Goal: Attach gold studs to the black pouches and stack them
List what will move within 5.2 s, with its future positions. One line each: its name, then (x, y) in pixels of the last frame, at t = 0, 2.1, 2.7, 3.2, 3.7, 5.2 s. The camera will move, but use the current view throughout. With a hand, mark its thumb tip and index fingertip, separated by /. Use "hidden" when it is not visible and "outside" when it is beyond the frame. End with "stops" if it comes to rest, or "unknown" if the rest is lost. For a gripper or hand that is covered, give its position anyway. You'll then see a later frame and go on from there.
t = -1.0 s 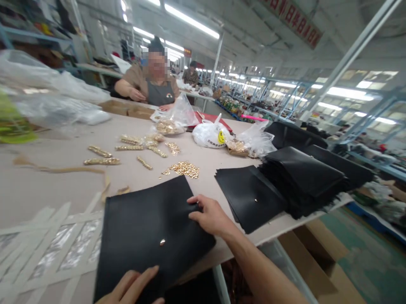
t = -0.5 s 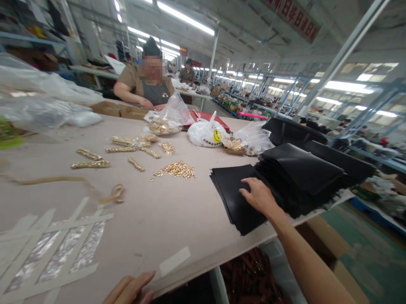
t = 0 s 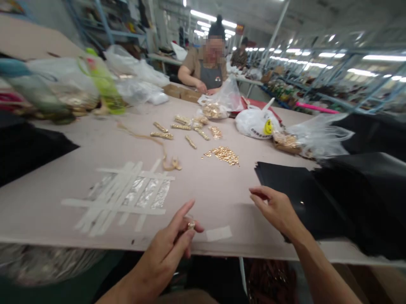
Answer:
small stack of black pouches: hidden outside outside outside outside (80, 174)

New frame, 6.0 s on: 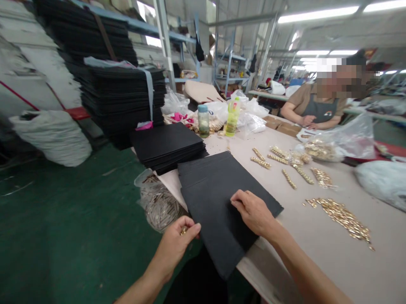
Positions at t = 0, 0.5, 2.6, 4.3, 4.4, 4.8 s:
black leather pouch: (225, 207) (237, 221) (310, 277) hidden hidden (299, 271)
handful of gold studs: (183, 231) (194, 242) hidden hidden hidden hidden
left hand: (201, 224)/(196, 233) (215, 235)/(204, 237) (288, 260)/(277, 279) unknown
right hand: (236, 204)/(233, 207) (255, 223)/(250, 225) (309, 267)/(303, 266) (378, 245)/(369, 242) (372, 245)/(366, 244) (361, 247)/(354, 246)

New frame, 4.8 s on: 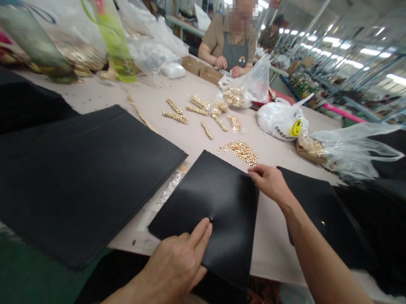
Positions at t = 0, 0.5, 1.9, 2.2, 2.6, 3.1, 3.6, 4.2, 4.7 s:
black leather pouch: (211, 213) (209, 217) (245, 223) (329, 221) (315, 223) stops
handful of gold studs: hidden hidden hidden (214, 255) (203, 249) (181, 257) hidden hidden (182, 218)
right hand: (249, 175)/(246, 175) (216, 220)/(211, 224) (288, 226)/(284, 206) (376, 216)/(380, 206) (227, 256)/(215, 251) (199, 245)/(181, 243) (196, 233)/(181, 227) (186, 227)/(176, 227) (183, 220)/(177, 215)

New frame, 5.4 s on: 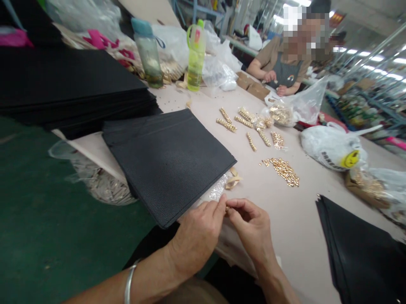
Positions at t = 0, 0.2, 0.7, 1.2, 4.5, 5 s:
black leather pouch: (171, 163) (171, 163) (170, 164) (174, 169) (250, 215) (251, 215)
handful of gold studs: (226, 210) (217, 206) (106, 212) (113, 186) (245, 247) (243, 255)
left hand: (216, 217)/(226, 201) (217, 213)/(227, 208) (130, 199)/(132, 201) (137, 179)/(142, 177) (228, 245)/(249, 227) (242, 259)/(253, 233)
right hand: (229, 210)/(225, 206) (223, 210)/(220, 205) (185, 162)/(182, 163) (183, 174)/(181, 175) (322, 192)/(315, 188) (269, 221)/(260, 218)

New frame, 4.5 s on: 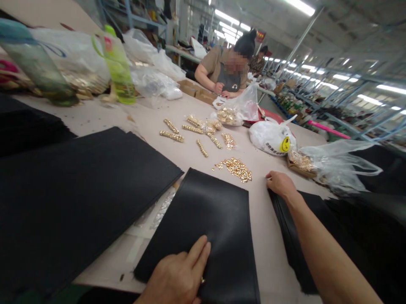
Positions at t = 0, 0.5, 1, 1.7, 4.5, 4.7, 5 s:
black leather pouch: (204, 236) (193, 247) (196, 241) (181, 257) (366, 284) (331, 277) (331, 277)
handful of gold studs: (202, 279) (197, 295) (199, 290) (200, 295) (186, 280) (183, 285) (184, 283)
left hand: (182, 289)/(205, 252) (197, 302)/(208, 259) (190, 289)/(208, 259) (200, 301)/(208, 261) (191, 292)/(201, 277) (187, 296)/(198, 286) (182, 298)/(193, 294)
right hand: (269, 182)/(265, 180) (220, 238)/(212, 237) (215, 245)/(209, 245) (219, 241)/(217, 240) (343, 267)/(358, 277) unknown

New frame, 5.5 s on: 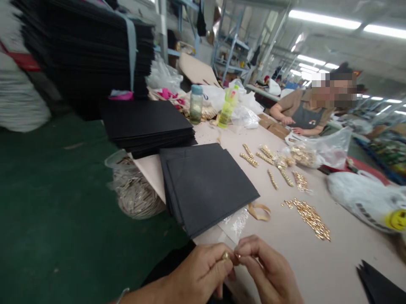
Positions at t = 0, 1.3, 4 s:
black leather pouch: (214, 186) (221, 192) (295, 252)
left hand: (235, 263)/(233, 280) (206, 186)/(202, 185) (278, 245)/(271, 233)
right hand: (246, 256)/(240, 263) (220, 181)/(220, 180) (286, 241)/(283, 239)

